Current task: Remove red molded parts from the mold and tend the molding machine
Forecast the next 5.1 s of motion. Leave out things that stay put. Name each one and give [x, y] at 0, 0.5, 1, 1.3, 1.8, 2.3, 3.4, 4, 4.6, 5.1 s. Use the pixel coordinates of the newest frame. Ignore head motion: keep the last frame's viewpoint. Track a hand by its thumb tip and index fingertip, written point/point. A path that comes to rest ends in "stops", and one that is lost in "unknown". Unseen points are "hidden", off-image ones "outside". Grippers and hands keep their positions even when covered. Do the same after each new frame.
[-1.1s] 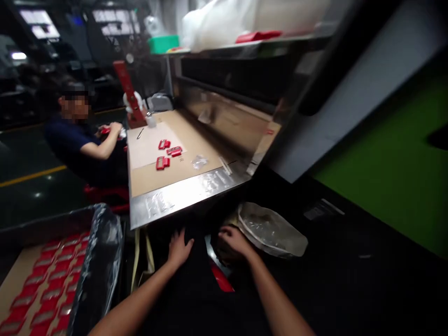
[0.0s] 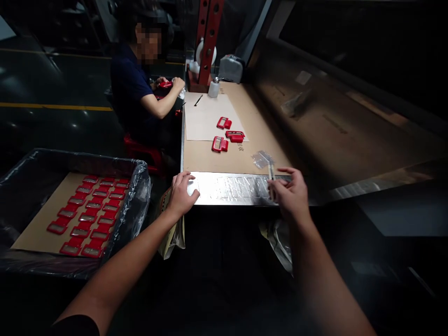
white utility knife: [271, 181] [228, 184] [209, 194] [205, 196] [205, 200] [205, 209] [254, 251] [319, 281] [347, 294] [350, 284]
left hand: [195, 190]/[196, 180] [194, 179]/[191, 172] [192, 179]/[188, 173] [192, 178]/[189, 172] [193, 179]/[189, 173] [191, 178]/[187, 173] [183, 179]/[185, 176] [283, 257]/[283, 250] [316, 280]/[316, 273] [296, 267]/[294, 259]
right hand: [270, 178]/[276, 169] [220, 186]/[225, 179] [205, 192]/[202, 185] [201, 193]/[199, 187] [200, 195]/[198, 190] [201, 201]/[199, 203] [243, 246]/[247, 237] [296, 272]/[301, 267] [317, 279]/[328, 283] [334, 276]/[337, 275]

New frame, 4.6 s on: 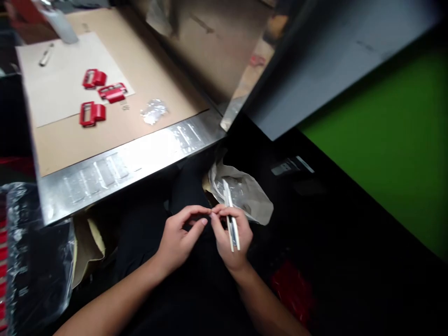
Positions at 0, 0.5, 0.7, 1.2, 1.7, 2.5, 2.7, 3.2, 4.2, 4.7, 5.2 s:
white utility knife: [231, 217] [257, 192] [254, 197] [218, 192] [195, 170] [185, 147] [185, 147] [184, 147] [154, 158] [127, 169] [97, 181]
left hand: [205, 219]/[208, 211] [196, 214]/[197, 205] [190, 208]/[191, 204] [159, 171]/[154, 153] [189, 189]/[193, 178] [180, 149]/[179, 150] [182, 150]/[183, 149] [182, 150]/[185, 150] [147, 163]/[153, 165] [121, 175]/[130, 175] [89, 186]/[101, 184]
right hand: [212, 214]/[219, 214] [247, 193]/[249, 190] [247, 200]/[248, 190] [210, 191]/[213, 178] [194, 180]/[186, 161] [203, 142]/[193, 130] [201, 146]/[189, 135] [200, 144]/[190, 138] [198, 145]/[189, 139] stops

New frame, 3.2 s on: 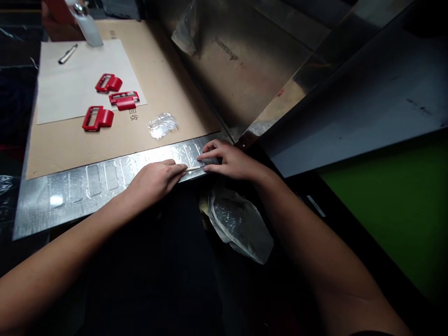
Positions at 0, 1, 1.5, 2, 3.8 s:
white utility knife: [188, 170] [153, 178] [121, 187] [85, 197] outside
left hand: [185, 174]/[188, 172] [144, 184]/[151, 185] [112, 194]/[123, 192] [74, 202]/[88, 199] outside

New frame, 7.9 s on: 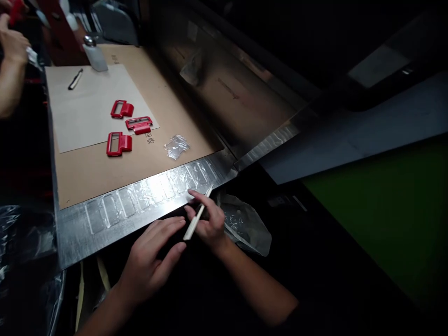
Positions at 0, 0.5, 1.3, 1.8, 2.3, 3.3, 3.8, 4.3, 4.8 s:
white utility knife: [197, 216] [242, 189] [214, 185] [222, 196] [228, 206] [209, 186] [208, 195] [225, 219] [213, 202]
left hand: [179, 240]/[185, 220] [206, 187]/[204, 174] [202, 184]/[202, 176] [203, 183]/[202, 176] [203, 183]/[207, 173] [193, 186]/[193, 180] [192, 185]/[192, 182] [192, 185]/[194, 175] [182, 183]/[183, 175]
right hand: [192, 209]/[194, 192] [233, 179]/[231, 173] [211, 182]/[206, 175] [217, 191]/[211, 184] [221, 200]/[215, 193] [205, 185]/[201, 178] [202, 190]/[198, 185] [217, 213]/[213, 209] [209, 200]/[205, 192]

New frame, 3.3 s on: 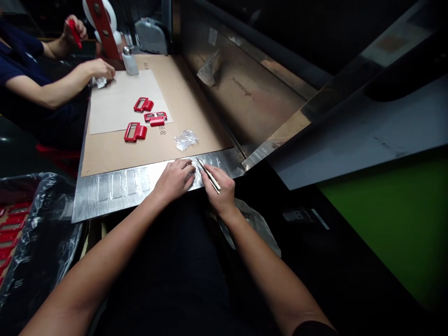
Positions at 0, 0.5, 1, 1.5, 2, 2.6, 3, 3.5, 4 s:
white utility knife: [209, 175] [207, 184] [219, 208] [209, 189] [192, 179] [204, 209] [199, 190] [187, 179] [190, 189]
left hand: [194, 175]/[196, 171] [193, 175]/[194, 172] [193, 175]/[197, 167] [183, 170]/[186, 164] [182, 179]/[183, 172] [183, 177]/[184, 171] [176, 171]/[179, 169] [175, 175]/[177, 172] [175, 175]/[177, 172]
right hand: [205, 174]/[201, 166] [201, 178]/[197, 173] [212, 201]/[208, 196] [204, 186]/[202, 179] [187, 176]/[184, 171] [200, 204]/[195, 198] [194, 188]/[190, 180] [181, 175]/[177, 169] [185, 185]/[182, 179]

